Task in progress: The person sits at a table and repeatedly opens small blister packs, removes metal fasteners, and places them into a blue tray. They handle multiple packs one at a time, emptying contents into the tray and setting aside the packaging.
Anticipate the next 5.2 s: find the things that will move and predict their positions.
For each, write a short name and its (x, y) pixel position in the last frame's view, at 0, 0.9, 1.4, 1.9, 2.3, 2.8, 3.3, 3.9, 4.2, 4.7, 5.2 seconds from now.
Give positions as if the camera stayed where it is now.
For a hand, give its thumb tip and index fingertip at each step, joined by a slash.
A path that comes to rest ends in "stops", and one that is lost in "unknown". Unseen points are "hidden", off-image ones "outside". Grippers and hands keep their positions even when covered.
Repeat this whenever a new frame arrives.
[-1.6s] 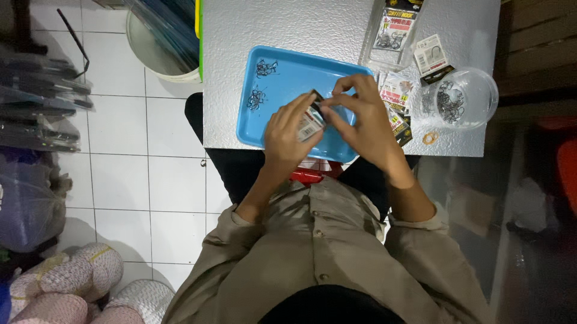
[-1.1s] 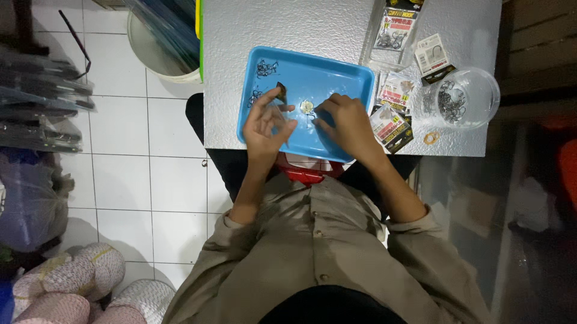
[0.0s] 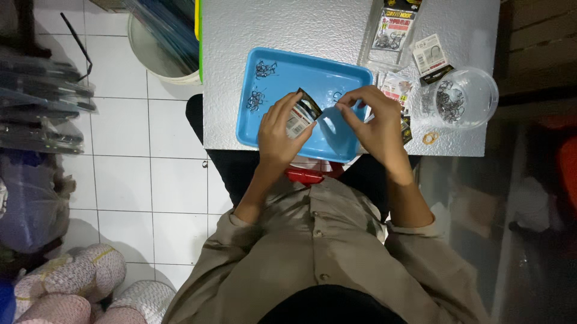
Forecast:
fishing hook packet with black header: (302, 115) (315, 115) (317, 115) (316, 116) (314, 113) (314, 112) (311, 110) (311, 112) (313, 115) (307, 120) (308, 124)
left hand: (313, 122)/(300, 94) (327, 124)/(317, 93) (329, 124)/(320, 93) (326, 123)/(321, 93) (324, 121)/(319, 91) (326, 121)/(317, 89) (327, 121)/(299, 81) (313, 113)/(314, 106) (306, 107)/(315, 101) (298, 110)/(309, 104) (298, 110)/(309, 104)
right hand: (337, 105)/(338, 103) (328, 113)/(330, 106) (332, 108)/(332, 106) (324, 111)/(326, 109) (328, 112)/(322, 109) (334, 116)/(322, 112) (327, 108)/(328, 90) (320, 106)/(319, 91) (320, 105)/(319, 104) (323, 116)/(322, 120) (323, 121)/(316, 119)

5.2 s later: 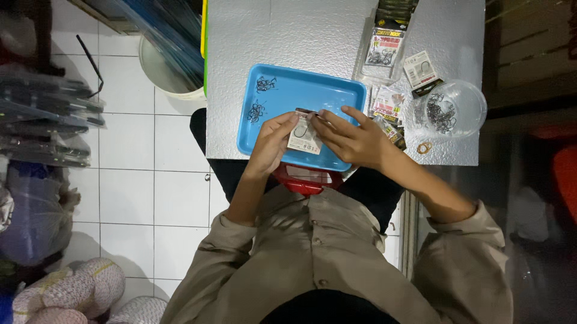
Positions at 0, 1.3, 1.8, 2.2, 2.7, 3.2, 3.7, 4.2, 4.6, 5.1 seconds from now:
fishing hook packet with black header: (306, 131) (307, 116) (309, 121) (313, 120) (317, 124) (318, 125) (323, 113) (315, 103) (334, 105) (397, 34)
left hand: (296, 118)/(307, 113) (298, 105)/(307, 105) (300, 109)/(305, 119) (320, 125)/(310, 109) (309, 123)/(315, 114) (308, 122)/(317, 115) (304, 115)/(296, 93) (313, 118)/(316, 107) (329, 114)/(319, 111) (382, 30)/(386, 26)
right hand: (319, 128)/(313, 125) (311, 113)/(319, 100) (314, 122)/(324, 129) (323, 121)/(329, 126) (325, 121)/(329, 122) (320, 124)/(335, 132) (331, 114)/(338, 120) (318, 118)/(316, 110) (337, 118)/(352, 98) (414, 44)/(428, 3)

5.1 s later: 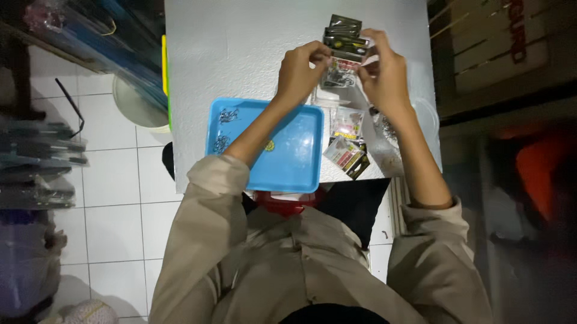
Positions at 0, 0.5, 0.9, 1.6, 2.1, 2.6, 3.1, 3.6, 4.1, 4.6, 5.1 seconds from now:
fishing hook packet with black header: (347, 157) (347, 157) (347, 157) (347, 150) (339, 146) (336, 145) (338, 147) (310, 148) (255, 153) (256, 151) (255, 155)
left hand: (328, 59)/(331, 55) (325, 62)/(325, 56) (317, 74)/(329, 31) (335, 150)/(334, 121) (319, 164)/(320, 144) (320, 168)/(320, 148) (319, 169)/(320, 150) (288, 160)/(300, 152) (261, 159)/(255, 150) (264, 160)/(258, 148) (256, 158)/(259, 149)
right hand: (359, 70)/(361, 35) (343, 75)/(353, 46) (347, 49)/(349, 40) (350, 155)/(356, 138) (340, 154)/(351, 143) (338, 151)/(348, 137) (337, 153)/(348, 137) (317, 156)/(314, 162) (272, 155)/(266, 148) (266, 157)/(264, 144) (266, 151)/(261, 132)

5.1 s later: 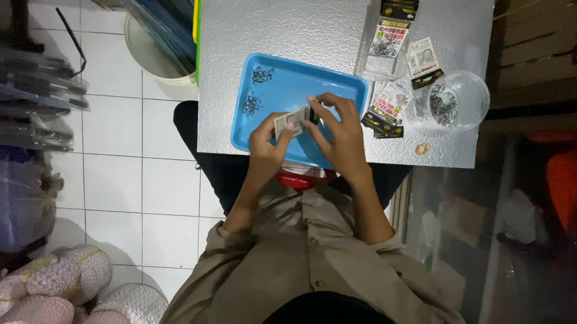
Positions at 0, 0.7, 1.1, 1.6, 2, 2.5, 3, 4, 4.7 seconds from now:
fishing hook packet with black header: (294, 121) (295, 130) (297, 134) (297, 133) (298, 128) (299, 129) (305, 129) (319, 128) (431, 141)
left hand: (290, 125)/(294, 115) (290, 123)/(296, 134) (292, 125)/(299, 129) (292, 123)/(300, 118) (291, 119)/(301, 121) (293, 121)/(300, 125) (310, 146)/(310, 112) (324, 142)/(319, 117) (424, 160)/(443, 127)
right hand: (306, 119)/(308, 97) (300, 117)/(299, 117) (306, 114)/(305, 119) (331, 114)/(321, 127) (335, 113)/(328, 117) (313, 131)/(328, 96) (308, 132)/(315, 105) (321, 122)/(335, 104) (471, 145)/(448, 138)

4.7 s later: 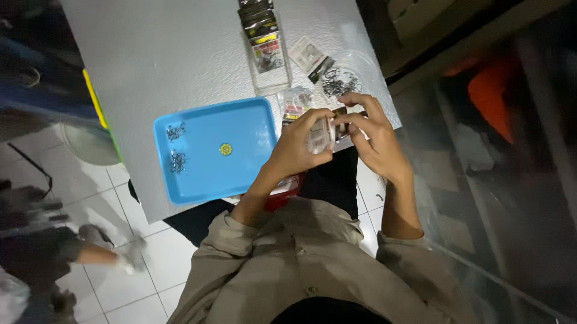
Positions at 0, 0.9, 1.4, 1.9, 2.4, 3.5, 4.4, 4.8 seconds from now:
fishing hook packet with black header: (325, 131) (346, 131) (346, 131) (342, 138) (337, 134) (241, 139) (151, 170) (156, 171)
small bunch of metal fishing hooks: (177, 162) (177, 162) (177, 162) (177, 162) (177, 162) (177, 162) (187, 147) (193, 154)
left hand: (334, 147)/(333, 114) (339, 118)/(357, 131) (344, 115)/(355, 115) (341, 126)/(353, 124) (337, 121)/(347, 127) (227, 142)/(240, 128) (156, 185)/(152, 167) (163, 187)/(157, 171)
right hand: (351, 123)/(334, 125) (350, 126)/(360, 122) (355, 123)/(359, 114) (344, 137)/(348, 124) (339, 133)/(349, 104) (279, 137)/(288, 110) (207, 161)/(186, 156) (213, 167)/(191, 163)

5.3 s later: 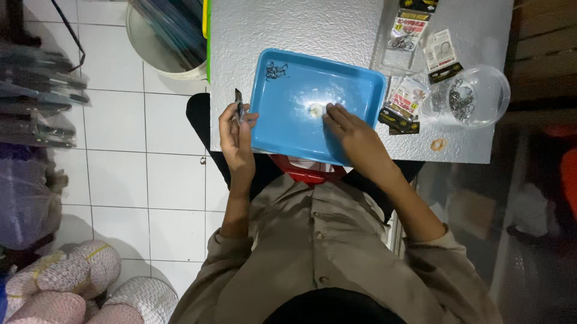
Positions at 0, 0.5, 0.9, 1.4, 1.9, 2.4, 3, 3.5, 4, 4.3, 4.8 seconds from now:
fishing hook packet with black header: (239, 108) (309, 118) (321, 117) (322, 115) (323, 116) (340, 117) (342, 117) (343, 118) (345, 120) (351, 119) (429, 135)
small bunch of metal fishing hooks: (308, 111) (341, 121) (337, 117) stops
left hand: (243, 124)/(237, 105) (323, 130)/(312, 101) (335, 129)/(324, 99) (335, 127)/(324, 97) (338, 129)/(327, 98) (348, 131)/(346, 99) (350, 129)/(348, 100) (350, 131)/(349, 100) (349, 134)/(351, 105) (357, 133)/(357, 101) (423, 152)/(443, 123)
right hand: (339, 133)/(324, 119) (368, 126)/(360, 117) (342, 124)/(339, 117) (351, 123)/(354, 109) (358, 119)/(357, 112) (353, 122)/(354, 118) (352, 121)/(351, 119) (358, 113)/(364, 104) (355, 118)/(362, 112) (372, 121)/(368, 113) (440, 142)/(461, 124)

